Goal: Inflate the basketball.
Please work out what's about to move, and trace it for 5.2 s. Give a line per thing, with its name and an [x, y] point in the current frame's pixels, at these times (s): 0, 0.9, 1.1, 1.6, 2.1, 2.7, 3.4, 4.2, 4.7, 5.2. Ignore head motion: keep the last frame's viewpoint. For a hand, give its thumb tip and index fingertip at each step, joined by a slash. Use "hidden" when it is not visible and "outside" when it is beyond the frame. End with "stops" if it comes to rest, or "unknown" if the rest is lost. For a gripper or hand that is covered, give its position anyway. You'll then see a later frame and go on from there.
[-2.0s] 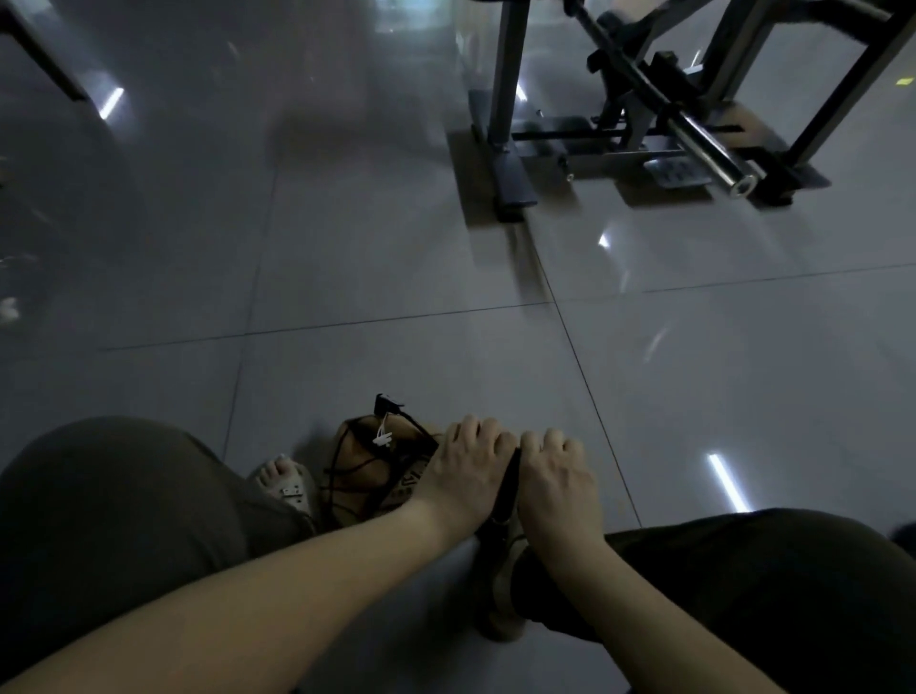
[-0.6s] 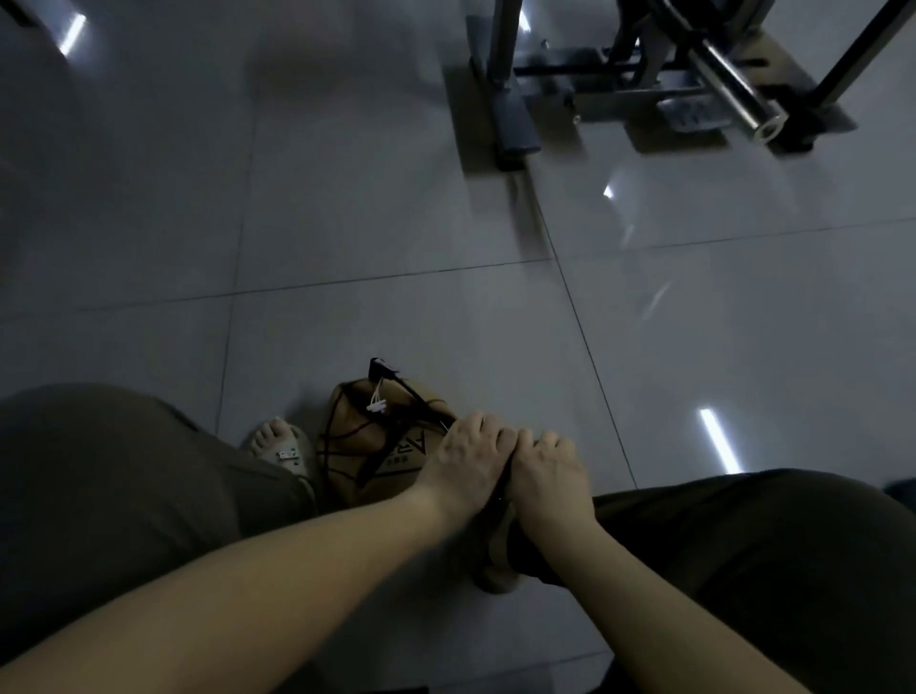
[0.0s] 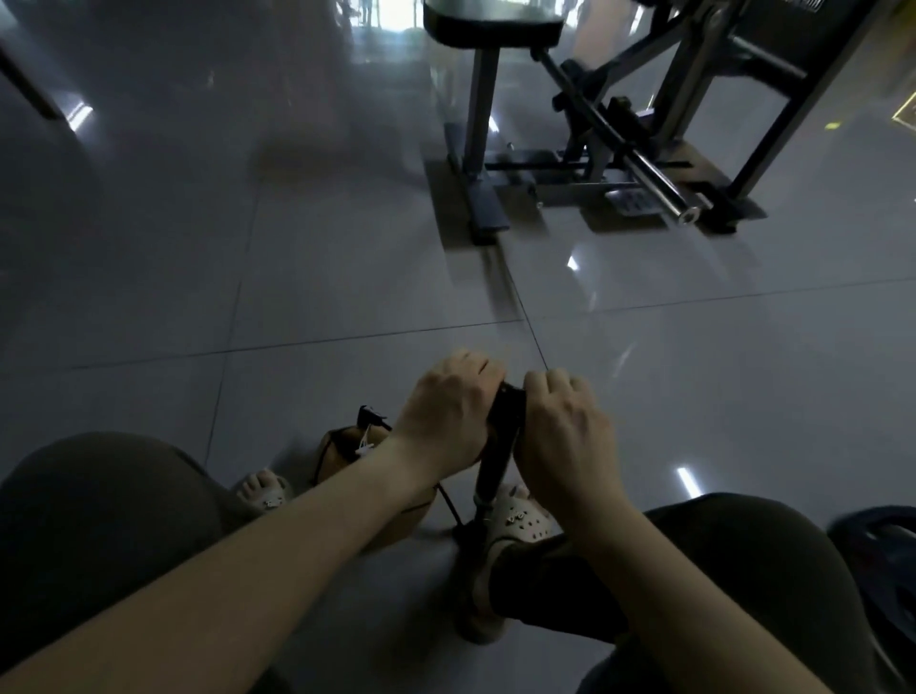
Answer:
black hand air pump: [497, 448] [498, 462] [499, 449] [484, 503] [498, 445] [487, 506] [503, 462] [505, 474] [486, 508] [499, 487]
left hand: [487, 399]/[490, 396] [490, 424]/[494, 415] [501, 396]/[499, 394] [472, 465]/[475, 462] [499, 392]/[500, 387] [477, 471]/[481, 474] [508, 412]/[505, 414] [505, 443]/[505, 433] [485, 461]/[488, 468] [494, 460]/[499, 447]
right hand: [520, 405]/[528, 407] [535, 442]/[528, 433] [541, 411]/[533, 407] [500, 476]/[499, 471] [537, 406]/[531, 398] [502, 481]/[500, 473] [537, 426]/[527, 421] [530, 458]/[527, 444] [507, 479]/[508, 473] [518, 480]/[513, 460]

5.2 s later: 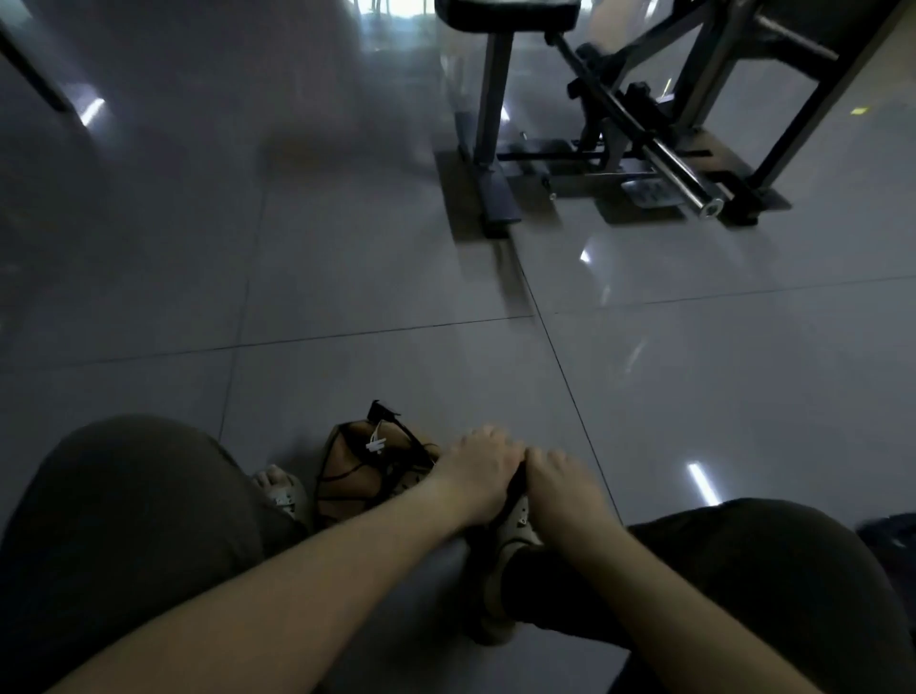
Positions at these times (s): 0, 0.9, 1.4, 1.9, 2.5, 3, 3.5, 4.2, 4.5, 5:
black hand air pump: [512, 494] [499, 515] [522, 472] [500, 513] [525, 468] [501, 511] [518, 471] [502, 513] [521, 476] [505, 492]
left hand: [507, 466]/[512, 452] [492, 485]/[493, 489] [535, 415]/[528, 406] [491, 485]/[491, 490] [538, 408]/[532, 400] [496, 475]/[496, 465] [522, 425]/[521, 415] [494, 481]/[496, 480] [519, 446]/[518, 440] [501, 461]/[497, 462]
right hand: [532, 487]/[527, 465] [519, 493]/[516, 485] [566, 439]/[557, 423] [515, 495]/[515, 485] [570, 426]/[562, 415] [516, 494]/[516, 483] [560, 443]/[552, 432] [514, 495]/[515, 483] [549, 463]/[543, 453] [522, 464]/[520, 465]

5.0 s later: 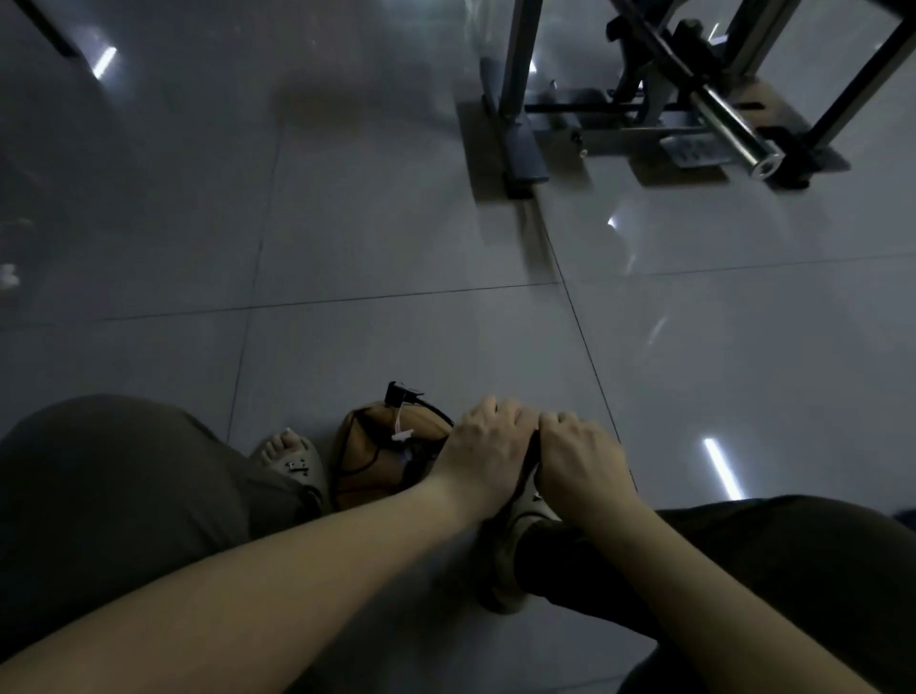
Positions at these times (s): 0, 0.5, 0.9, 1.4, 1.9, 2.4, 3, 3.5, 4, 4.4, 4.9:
black hand air pump: [525, 469] [534, 467] [550, 447] [521, 484] [548, 433] [522, 482] [549, 441] [522, 487] [553, 435] [531, 474] [533, 462]
left hand: [522, 438]/[518, 438] [529, 438]/[531, 427] [549, 418]/[542, 411] [510, 456]/[513, 454] [558, 367]/[555, 358] [518, 451]/[517, 443] [563, 373]/[558, 366] [515, 452]/[516, 449] [570, 365]/[560, 361] [524, 451]/[523, 447] [528, 438]/[528, 425]
right hand: [545, 441]/[542, 442] [553, 457]/[551, 448] [572, 419]/[575, 422] [533, 460]/[532, 456] [592, 372]/[601, 374] [535, 467]/[532, 452] [590, 383]/[592, 379] [533, 472]/[533, 460] [602, 371]/[607, 373] [545, 461]/[544, 451] [551, 459]/[552, 445]

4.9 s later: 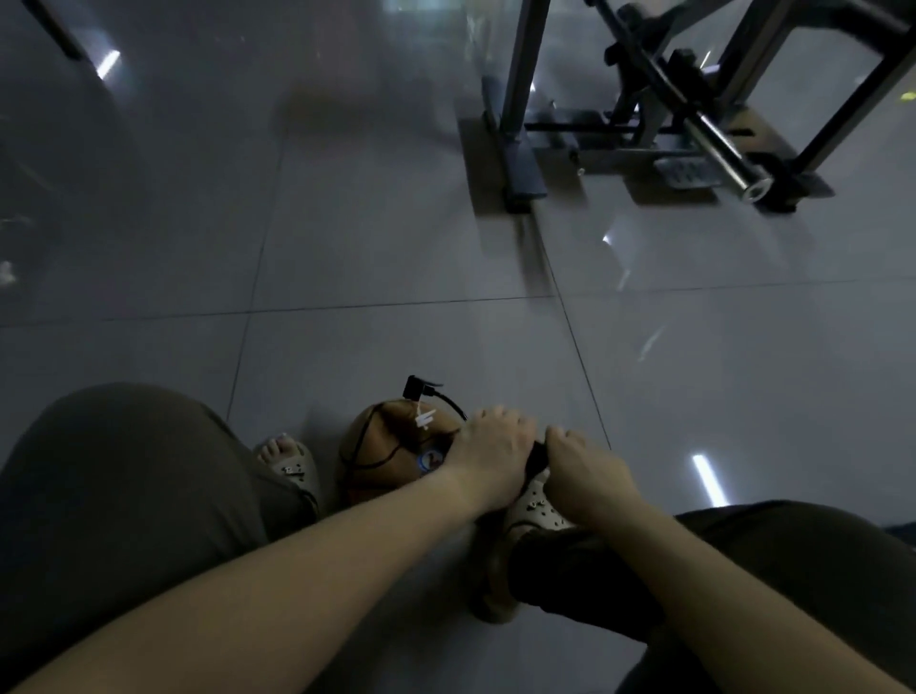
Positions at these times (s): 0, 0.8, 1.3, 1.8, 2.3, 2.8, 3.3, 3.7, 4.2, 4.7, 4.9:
black hand air pump: [531, 469] [518, 496] [542, 439] [522, 489] [543, 447] [521, 492] [538, 453] [531, 472] [526, 492] [530, 475] [518, 494]
left hand: [527, 445]/[526, 433] [512, 463]/[515, 461] [561, 369]/[551, 362] [516, 462]/[516, 460] [557, 389]/[549, 381] [511, 462]/[511, 464] [544, 405]/[542, 395] [529, 444]/[527, 443] [524, 460]/[524, 453] [531, 448]/[527, 451] [508, 467]/[511, 464]
right hand: [549, 467]/[550, 453] [531, 478]/[533, 468] [590, 382]/[594, 380] [534, 470]/[533, 461] [589, 407]/[586, 398] [536, 470]/[534, 460] [574, 425]/[573, 412] [548, 452]/[546, 441] [539, 492]/[543, 467] [551, 447]/[549, 445] [536, 476]/[536, 465]

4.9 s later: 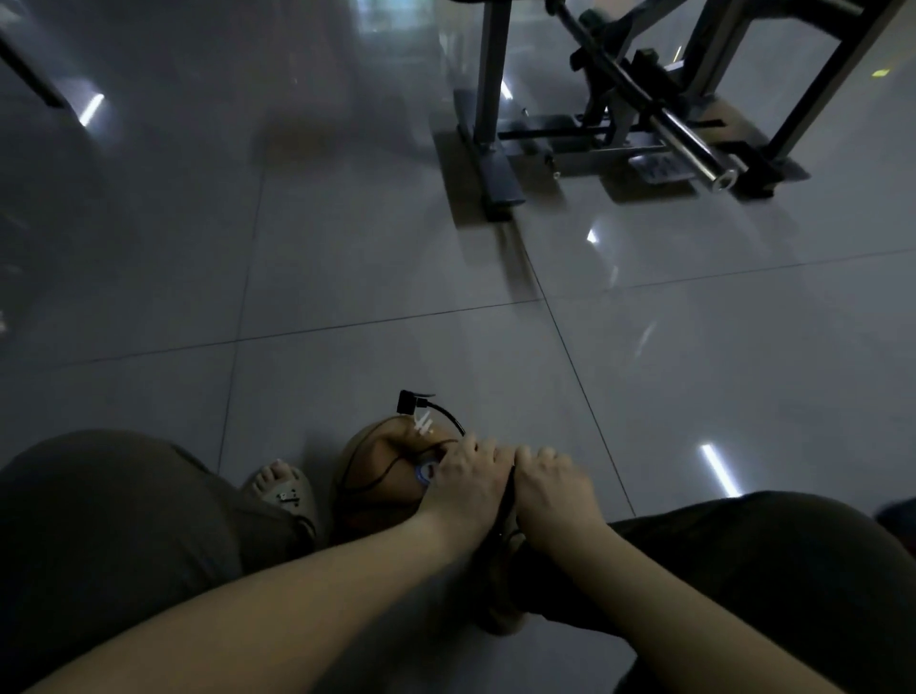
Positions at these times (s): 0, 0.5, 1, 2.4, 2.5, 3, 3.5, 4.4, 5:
black hand air pump: [507, 504] [515, 477] [511, 498] [507, 504] [510, 495] [510, 483] [501, 501] [505, 501] [512, 449]
left hand: [494, 477]/[498, 474] [509, 428]/[517, 421] [500, 458]/[501, 463] [501, 467]/[503, 459] [506, 463]/[507, 455] [500, 447]/[498, 440] [489, 471]/[491, 469] [492, 467]/[493, 467] [507, 387]/[513, 374]
right hand: [523, 484]/[523, 473] [540, 462]/[539, 452] [523, 479]/[522, 467] [517, 500]/[516, 475] [527, 491]/[522, 467] [537, 461]/[532, 455] [514, 481]/[514, 466] [519, 490]/[522, 480] [546, 396]/[549, 389]

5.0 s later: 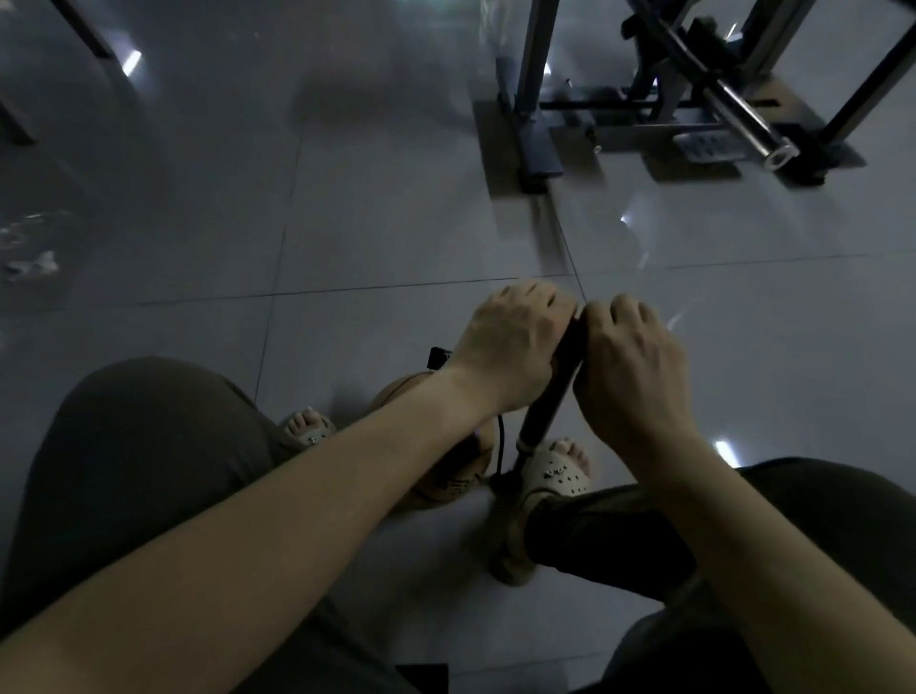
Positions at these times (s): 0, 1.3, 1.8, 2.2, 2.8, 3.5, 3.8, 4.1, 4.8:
black hand air pump: [551, 393] [549, 409] [530, 455] [547, 402] [528, 454] [541, 410] [531, 451] [530, 456] [538, 435]
left hand: [551, 333]/[558, 321] [556, 359]/[553, 355] [521, 426]/[523, 423] [547, 347]/[551, 338] [520, 434]/[525, 418] [535, 364]/[539, 360] [522, 424]/[527, 410] [521, 423]/[530, 409] [532, 398]/[531, 392]
right hand: [590, 344]/[593, 339] [586, 364]/[588, 363] [543, 435]/[547, 423] [575, 362]/[584, 351] [543, 434]/[546, 427] [556, 374]/[564, 371] [546, 422]/[547, 415] [544, 439]/[543, 423] [566, 401]/[557, 402]

